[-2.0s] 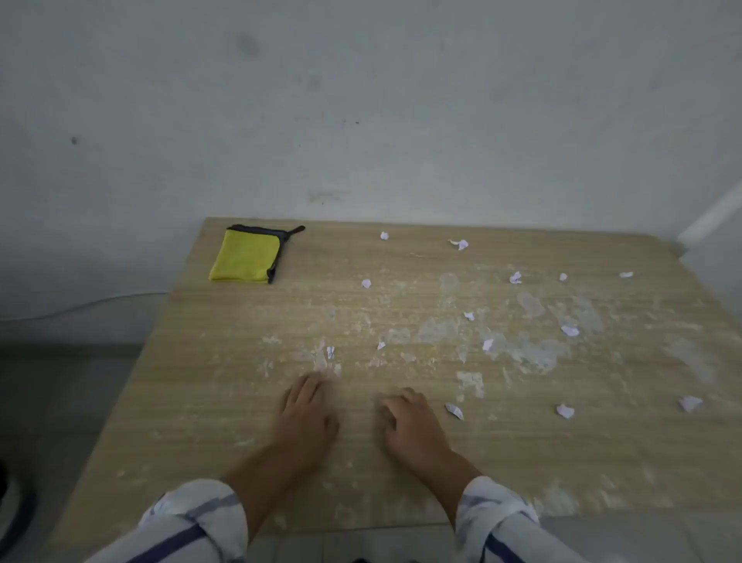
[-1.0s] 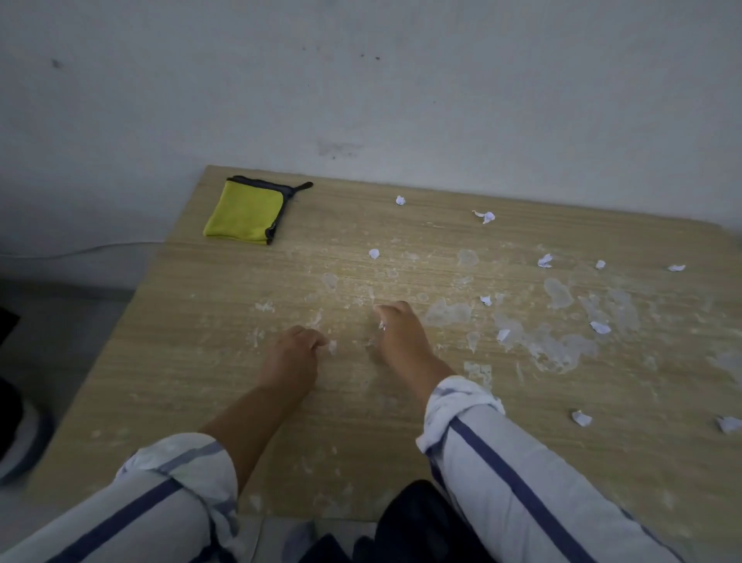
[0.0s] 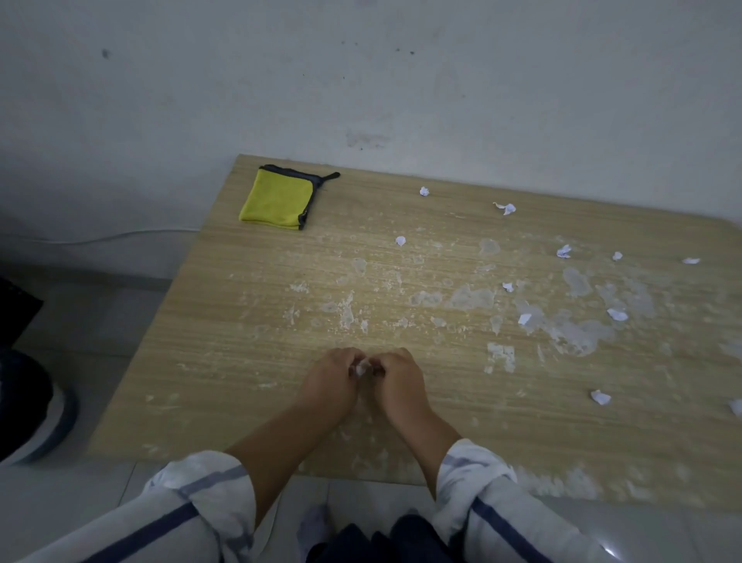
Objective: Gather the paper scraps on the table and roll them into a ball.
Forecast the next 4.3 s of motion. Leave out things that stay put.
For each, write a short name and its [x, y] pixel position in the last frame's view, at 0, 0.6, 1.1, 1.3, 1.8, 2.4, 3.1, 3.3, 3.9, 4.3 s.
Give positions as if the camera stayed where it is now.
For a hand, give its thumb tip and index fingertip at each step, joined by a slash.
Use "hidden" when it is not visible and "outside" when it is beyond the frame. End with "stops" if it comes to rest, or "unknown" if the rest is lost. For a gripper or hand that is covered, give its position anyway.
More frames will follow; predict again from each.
left hand: [357, 361]/[362, 351] [365, 352]/[372, 334] [437, 313]/[421, 284] [443, 297]/[426, 271] [415, 263]/[406, 239] [394, 264]/[403, 264] [354, 353]/[368, 351] [350, 355]/[364, 330] [413, 365]/[423, 341] [517, 391]/[526, 364]
right hand: [370, 365]/[362, 366] [406, 360]/[397, 352] [466, 322]/[460, 314] [494, 306]/[491, 286] [518, 294]/[507, 294] [515, 353]/[510, 342] [374, 358]/[368, 353] [373, 356]/[370, 356] [434, 364]/[432, 360] [557, 389]/[548, 382]

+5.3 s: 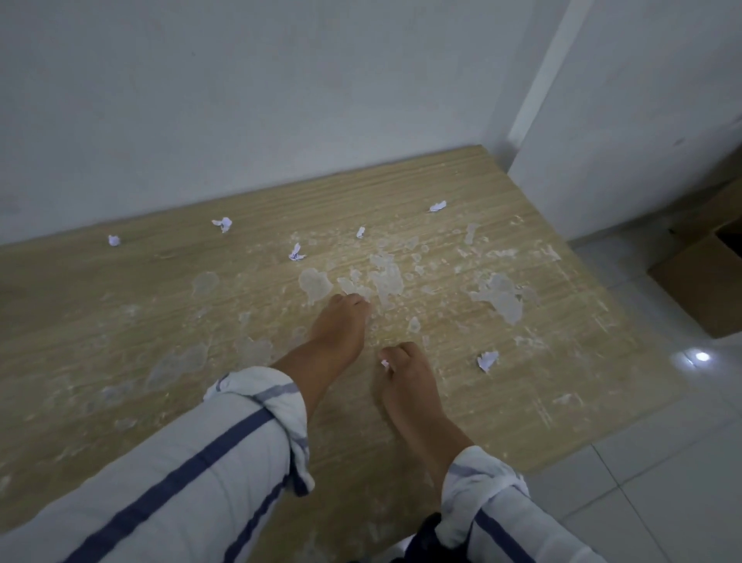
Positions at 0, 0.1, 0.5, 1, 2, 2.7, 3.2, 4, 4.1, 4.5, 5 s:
white paper scrap: [385, 363] [383, 363] [323, 374] [101, 479] hidden hidden hidden hidden hidden hidden hidden
white paper scrap: [327, 334] [323, 337] [309, 349] hidden hidden hidden hidden hidden hidden hidden hidden
white paper scrap: [487, 361] [487, 361] [487, 361] [487, 361] [487, 361] [487, 361] [487, 361] [422, 349] [401, 330] [355, 246] [349, 257]
left hand: [353, 315]/[366, 300] [349, 321]/[361, 313] [297, 351]/[305, 351] [76, 482]/[74, 487] outside [134, 499]/[150, 459] [347, 404]/[329, 364] [381, 351]/[362, 318] [369, 341]/[351, 308] [319, 281]/[297, 249] [296, 260]/[301, 257]
right hand: [390, 361]/[382, 350] [390, 359]/[381, 350] [331, 370]/[323, 366] [102, 475]/[97, 471] outside/[13, 549] [175, 484]/[183, 465] [368, 395]/[371, 374] [424, 348]/[422, 348] [407, 332]/[404, 333] [361, 250]/[353, 247] [360, 253]/[351, 254]

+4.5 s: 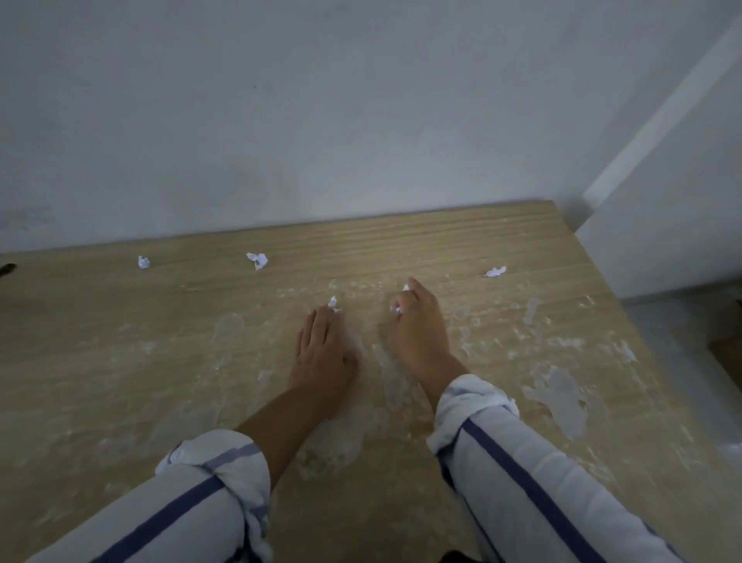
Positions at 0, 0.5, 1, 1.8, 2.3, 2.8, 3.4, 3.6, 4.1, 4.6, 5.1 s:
white paper scrap: [398, 310] [388, 319] [300, 399] hidden hidden hidden hidden hidden hidden hidden hidden
left hand: [352, 345]/[333, 304] [330, 315]/[336, 310] [257, 400]/[266, 388] outside outside outside [254, 469]/[233, 418] [315, 420]/[289, 375] [384, 330]/[356, 300] [389, 316]/[366, 286] [301, 320]/[280, 296]
right hand: [404, 316]/[395, 310] [402, 318]/[391, 315] [305, 399]/[293, 394] outside outside [50, 534]/[46, 533] [274, 452]/[285, 417] [335, 414]/[340, 387] [434, 320]/[435, 306] [468, 279]/[462, 268] [331, 311]/[318, 306]

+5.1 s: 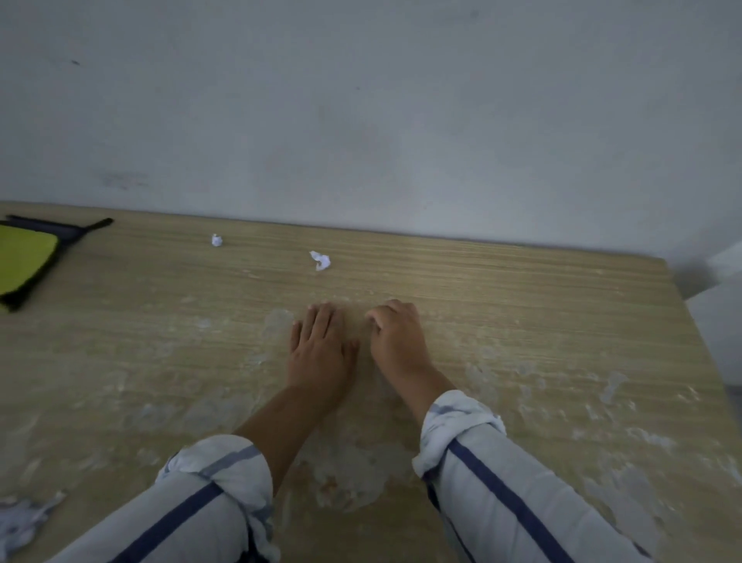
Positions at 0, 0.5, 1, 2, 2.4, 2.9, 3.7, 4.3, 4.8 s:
white paper scrap: [321, 260] [317, 249] [303, 274] hidden hidden hidden hidden hidden hidden
clump of white paper scraps: [20, 522] [20, 522] [20, 522] [20, 522] outside [14, 530] [27, 525] [26, 536] [26, 536]
left hand: [350, 333]/[334, 302] [261, 292]/[242, 260] [214, 254]/[227, 251] [23, 459]/[46, 443] outside/[5, 482] outside/[27, 495] outside/[29, 473] [40, 451]/[53, 406] [70, 389]/[71, 348]
right hand: [383, 331]/[371, 322] [320, 270]/[314, 247] [306, 285]/[301, 279] [89, 471]/[87, 466] [7, 512]/[12, 514] [6, 550]/[31, 484] outside/[28, 486] [78, 471]/[90, 438] [106, 385]/[129, 351]

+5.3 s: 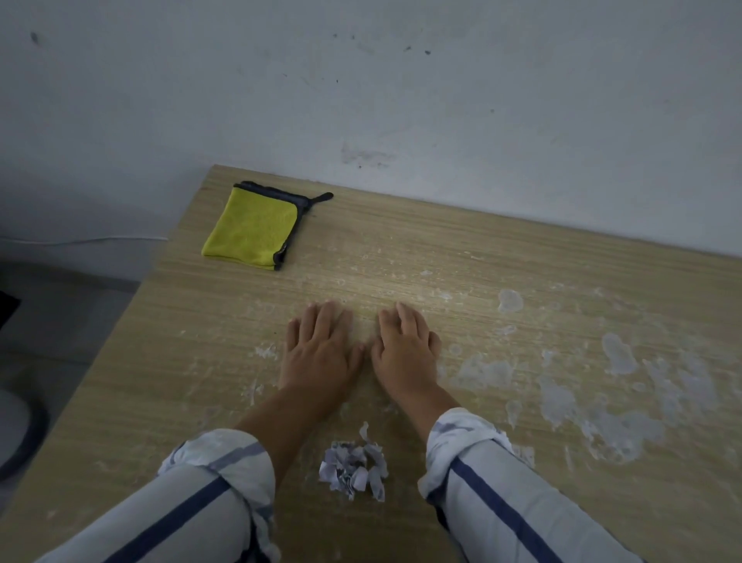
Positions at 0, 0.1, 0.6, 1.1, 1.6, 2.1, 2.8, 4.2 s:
clump of white paper scraps: [354, 467] [354, 467] [354, 467] [354, 467] [354, 467] [354, 467] [354, 467] [369, 457]
left hand: [361, 340]/[346, 306] [362, 340]/[348, 306] [354, 310]/[351, 311] [352, 306]/[350, 311] [357, 310]/[355, 308] [354, 310]/[352, 311] [365, 321]/[364, 326] [348, 465]/[354, 470]
right hand: [376, 335]/[382, 308] [374, 336]/[377, 311] [376, 333]/[386, 307] [375, 335]/[388, 309] [375, 334]/[387, 309] [380, 318]/[386, 298] [383, 318]/[383, 331] [385, 457]/[388, 472]

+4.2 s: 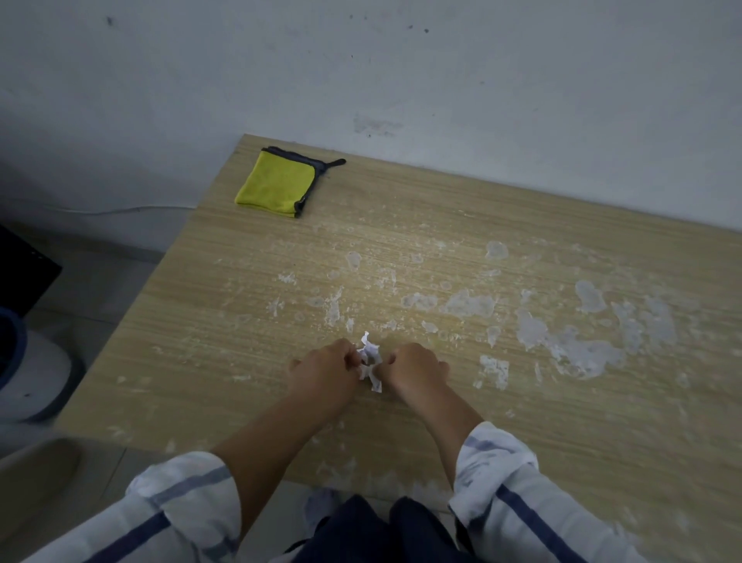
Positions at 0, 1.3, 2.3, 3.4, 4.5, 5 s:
clump of white paper scraps: [369, 362] [346, 358] [346, 358] [346, 358] [346, 358] [364, 356]
left hand: [351, 359]/[356, 361] [414, 376]/[418, 352] [460, 381]/[438, 337] [457, 381]/[437, 339] [416, 353]/[415, 354] [376, 376]/[350, 358]
right hand: [382, 360]/[384, 373] [432, 373]/[428, 357] [462, 333]/[458, 321] [458, 332]/[459, 338] [424, 339]/[427, 347] [378, 364]/[385, 375]

